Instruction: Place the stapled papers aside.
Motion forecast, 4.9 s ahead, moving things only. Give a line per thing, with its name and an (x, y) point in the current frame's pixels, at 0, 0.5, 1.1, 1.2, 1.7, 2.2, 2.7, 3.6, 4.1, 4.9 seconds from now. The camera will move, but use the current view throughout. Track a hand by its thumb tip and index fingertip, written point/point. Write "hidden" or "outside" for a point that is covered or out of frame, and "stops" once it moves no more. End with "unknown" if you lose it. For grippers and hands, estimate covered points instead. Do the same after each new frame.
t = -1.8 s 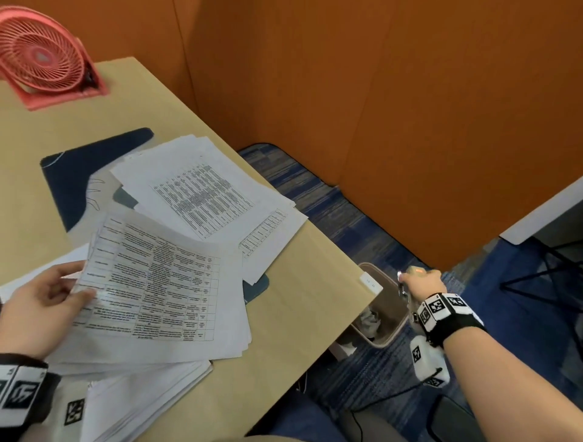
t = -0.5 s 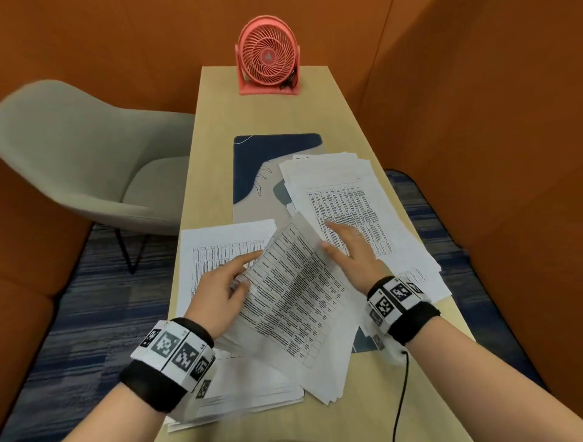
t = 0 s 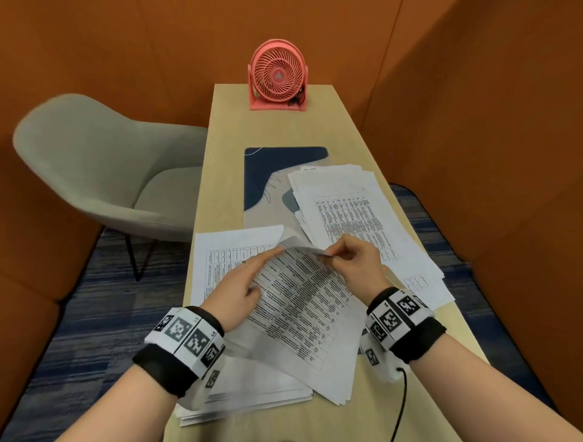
set of printed sheets with a large table: (299, 314) (303, 316) (306, 326) (305, 326) (309, 328) (308, 327) (305, 325) (299, 317) (273, 232) (267, 275)
left hand: (255, 287)/(287, 247) (276, 291)/(298, 259) (279, 290)/(296, 262) (277, 290)/(294, 261) (277, 289)/(290, 257) (279, 282)/(291, 259) (281, 278)/(287, 257) (275, 274)/(279, 252) (218, 221)/(207, 202) (224, 243)/(222, 229)
right hand: (319, 259)/(328, 257) (323, 267)/(335, 267) (319, 266)/(320, 243) (319, 268)/(321, 245) (314, 269)/(316, 246) (312, 267)/(317, 254) (313, 259)/(317, 259) (296, 289)/(305, 271) (324, 228)/(322, 212) (302, 251)/(303, 243)

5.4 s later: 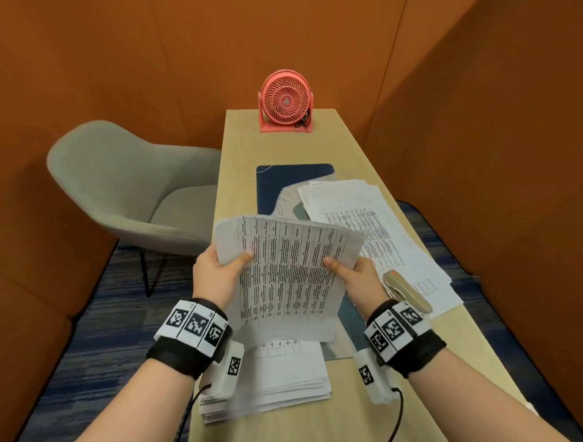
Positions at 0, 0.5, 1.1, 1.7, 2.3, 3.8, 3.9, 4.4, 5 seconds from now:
beige stapler: (406, 292) (406, 292) (406, 292) (406, 292) hidden (366, 227) (363, 234) (386, 236) (362, 237)
set of printed sheets with a large table: (287, 276) (288, 272) (288, 278) (289, 278) (312, 278) (344, 333) (342, 336) (344, 336) (338, 346)
left hand: (250, 248)/(243, 237) (295, 239)/(302, 216) (288, 229)/(288, 229) (292, 231)/(291, 231) (303, 219)/(296, 226) (333, 260)/(329, 271) (332, 262)/(330, 272) (334, 266)/(330, 276) (331, 273)/(329, 285)
right hand: (325, 259)/(321, 253) (317, 251)/(312, 246) (312, 259)/(308, 251) (313, 259)/(309, 252) (341, 272)/(340, 255) (347, 236)/(364, 227) (347, 243)/(367, 236) (370, 227)/(379, 223) (350, 242)/(368, 238)

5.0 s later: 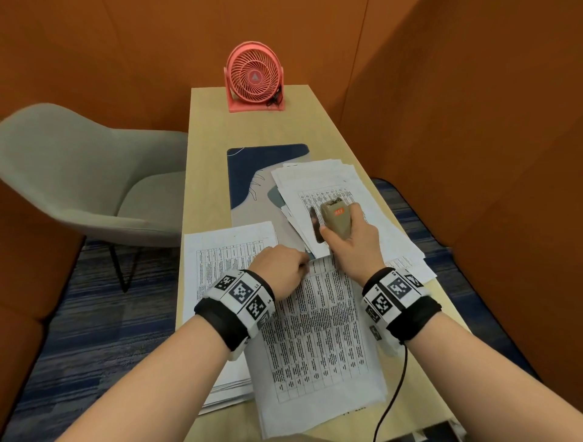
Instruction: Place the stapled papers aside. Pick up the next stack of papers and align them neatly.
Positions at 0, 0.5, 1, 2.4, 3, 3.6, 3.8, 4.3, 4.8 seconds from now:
beige stapler: (334, 221) (337, 226) (382, 210) (273, 274) (390, 252) (396, 255) (398, 255) (391, 247) (359, 250)
set of printed sheets with a large table: (314, 333) (320, 335) (294, 331) (218, 271) (190, 260) stops
set of printed sheets with a narrower table: (342, 202) (342, 202) (342, 202) (342, 202) (342, 202) (344, 207) (344, 208) (333, 224) (316, 244)
left hand: (305, 260)/(303, 273) (311, 263)/(310, 271) (284, 260)/(281, 272) (200, 296)/(182, 286) (319, 258)/(317, 258) (329, 254)/(322, 256) (327, 254)/(324, 258) (294, 258)/(284, 248) (265, 283)/(270, 272)
right hand: (321, 227)/(340, 222) (322, 227)/(334, 199) (364, 201)/(372, 201) (260, 272)/(266, 277) (377, 248)/(383, 254) (379, 254)/(386, 259) (382, 253)/(388, 259) (376, 241)/(379, 249) (344, 240)/(345, 245)

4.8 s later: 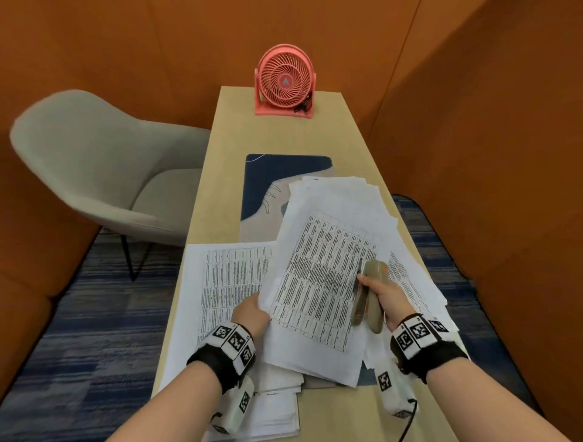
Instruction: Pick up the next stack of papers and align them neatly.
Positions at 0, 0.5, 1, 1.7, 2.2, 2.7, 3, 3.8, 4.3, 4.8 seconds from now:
beige stapler: (372, 294) (341, 313) (290, 302) (273, 305) (278, 299) (277, 302) (276, 308) (276, 320) (272, 329) (277, 326)
set of printed sheets with a narrower table: (322, 284) (296, 328) (286, 331) (284, 349) (285, 356) (282, 361) (291, 365) (291, 362) (291, 362) (295, 354)
left hand: (263, 312)/(270, 298) (273, 250)/(249, 212) (259, 270)/(260, 283) (264, 286)/(267, 300) (268, 284)/(262, 297) (269, 287)/(268, 300) (274, 289)/(271, 304) (273, 298)/(260, 311) (270, 305)/(245, 313) (275, 296)/(249, 310)
right hand: (356, 277)/(357, 282) (321, 319)/(324, 301) (278, 301)/(293, 276) (259, 298)/(284, 280) (264, 295)/(288, 272) (262, 298)/(286, 274) (259, 302)/(286, 283) (260, 315)/(283, 288) (261, 323)/(281, 296) (262, 316)/(288, 291)

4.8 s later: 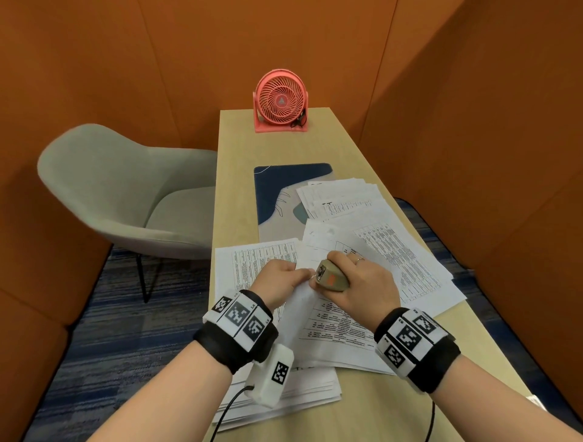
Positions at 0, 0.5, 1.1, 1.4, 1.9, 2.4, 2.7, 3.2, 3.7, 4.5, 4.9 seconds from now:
beige stapler: (332, 276) (340, 277) (349, 292) (351, 289) (346, 279) (350, 278) (386, 298) (405, 310) stops
set of printed sheets with a narrower table: (337, 314) (335, 329) (340, 337) (341, 332) (346, 338) (334, 322) (330, 317) (322, 321) (324, 325) (333, 330) (333, 328)
left hand: (313, 271)/(296, 281) (315, 278)/(308, 288) (319, 281)/(306, 291) (320, 272)/(309, 288) (316, 275)/(314, 283) (299, 273)/(296, 287) (288, 272)/(288, 281) (296, 276)/(296, 286) (302, 279)/(308, 281) (311, 281)/(301, 294) (316, 279)/(305, 292)
right hand: (309, 282)/(326, 262) (309, 273)/(320, 269) (317, 277)/(320, 277) (313, 275)/(321, 272) (315, 276)/(324, 272) (329, 291)/(334, 274) (383, 310)/(386, 288) (306, 273)/(307, 268) (308, 281)/(309, 277) (318, 297)/(320, 289) (325, 291)/(332, 271)

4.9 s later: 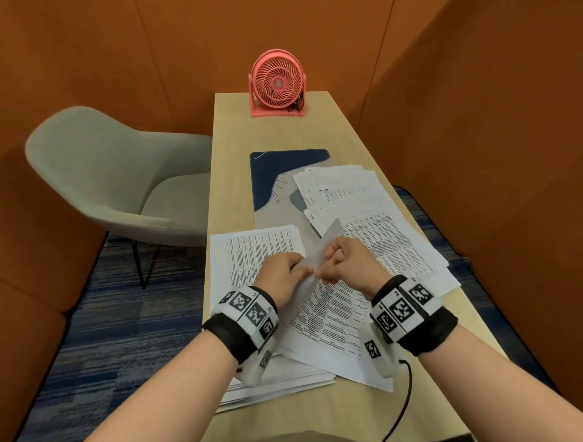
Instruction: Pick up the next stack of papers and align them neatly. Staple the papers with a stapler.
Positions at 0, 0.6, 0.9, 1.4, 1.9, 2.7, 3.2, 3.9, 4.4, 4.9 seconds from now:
left hand: (312, 265)/(300, 279) (307, 273)/(301, 284) (308, 273)/(306, 283) (309, 277)/(302, 287) (313, 278)/(308, 288) (317, 277)/(313, 280) (314, 274)/(309, 282) stops
right hand: (320, 277)/(328, 258) (313, 281)/(324, 268) (310, 275)/(317, 276) (314, 284)/(316, 283) (318, 281)/(320, 283) (320, 280)/(325, 283) (318, 280)/(322, 278) (316, 274)/(321, 272) stops

